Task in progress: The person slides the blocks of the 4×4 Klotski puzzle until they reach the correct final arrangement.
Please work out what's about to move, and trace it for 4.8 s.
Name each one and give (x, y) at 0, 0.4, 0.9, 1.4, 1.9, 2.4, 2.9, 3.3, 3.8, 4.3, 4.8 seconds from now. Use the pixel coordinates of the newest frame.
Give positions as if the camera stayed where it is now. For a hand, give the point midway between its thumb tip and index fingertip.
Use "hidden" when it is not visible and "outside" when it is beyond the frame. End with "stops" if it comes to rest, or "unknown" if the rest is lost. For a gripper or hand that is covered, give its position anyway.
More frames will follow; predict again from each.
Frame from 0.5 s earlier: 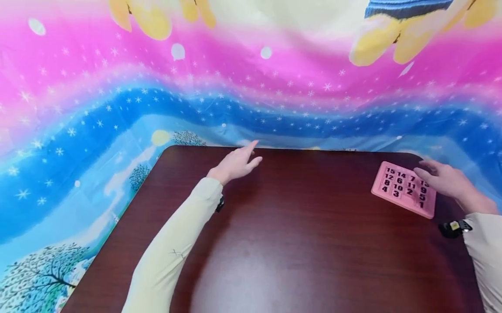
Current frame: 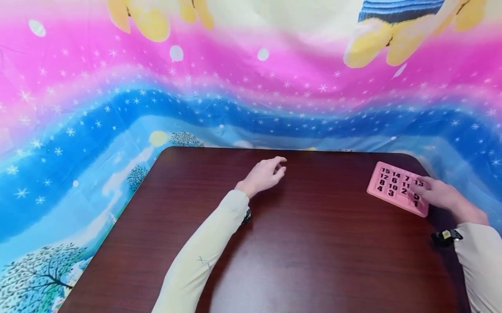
pink sliding number puzzle board: (398, 188) (398, 189) (390, 192) (372, 197) (348, 203) (324, 207) (302, 214) (292, 219) stops
left hand: (290, 165) (306, 178) (344, 195) (348, 198) (334, 205) (310, 209) (286, 218) (277, 223) unknown
right hand: (419, 182) (411, 194) (405, 196) (382, 199) (358, 206) (336, 208) (313, 218) (306, 222) (303, 233) (304, 248) (304, 243)

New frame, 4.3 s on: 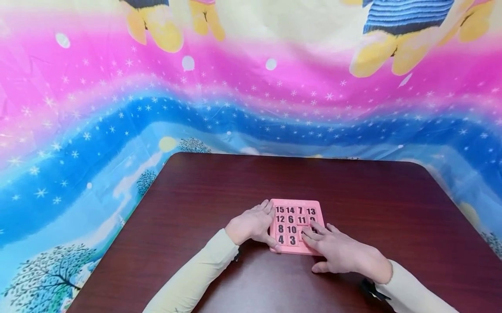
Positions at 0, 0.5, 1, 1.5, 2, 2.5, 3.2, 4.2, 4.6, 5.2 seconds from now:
right hand: (309, 254) (310, 249) (306, 235) (306, 240) (307, 248) (305, 232) (302, 225) (308, 229) (312, 226) (303, 225)

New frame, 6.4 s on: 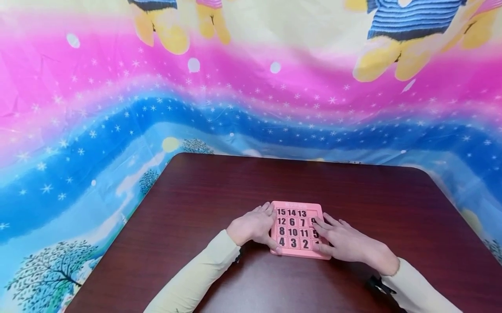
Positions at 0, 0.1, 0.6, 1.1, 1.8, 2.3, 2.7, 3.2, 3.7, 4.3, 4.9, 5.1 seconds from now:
right hand: (315, 236) (315, 234) (314, 230) (311, 228) (316, 249) (316, 249) (314, 240) (315, 244) (319, 266) (319, 260) (317, 255) (313, 259)

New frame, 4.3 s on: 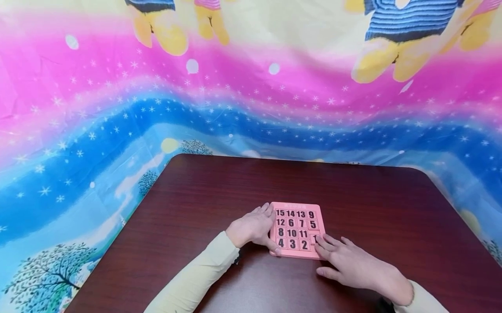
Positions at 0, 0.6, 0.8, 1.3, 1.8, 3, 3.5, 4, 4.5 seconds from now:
right hand: (318, 261) (316, 255) (312, 259) (310, 261) (318, 262) (297, 263) (299, 263) (309, 264) (294, 262)

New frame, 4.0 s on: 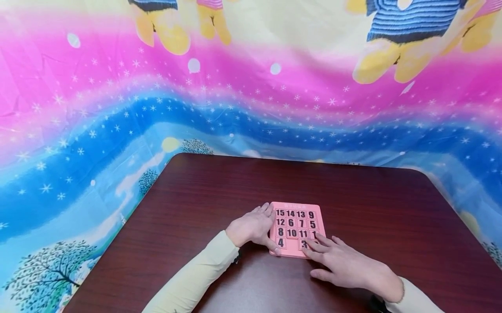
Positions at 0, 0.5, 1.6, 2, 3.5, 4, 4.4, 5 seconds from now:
right hand: (309, 264) (294, 262) (299, 259) (293, 251) (286, 255) (283, 235) (283, 237) (283, 245)

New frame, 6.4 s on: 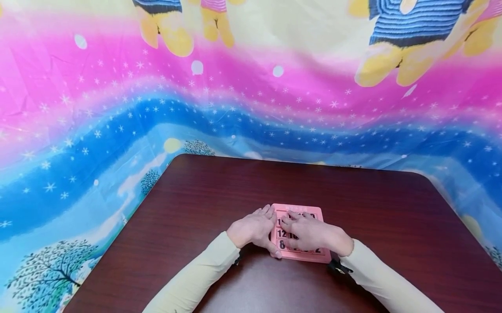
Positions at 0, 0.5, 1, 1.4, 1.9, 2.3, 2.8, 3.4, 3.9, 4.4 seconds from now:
right hand: (284, 234) (292, 225) (294, 227) (290, 226) (289, 225) (306, 226) (304, 227) (296, 226) (314, 226) (318, 229)

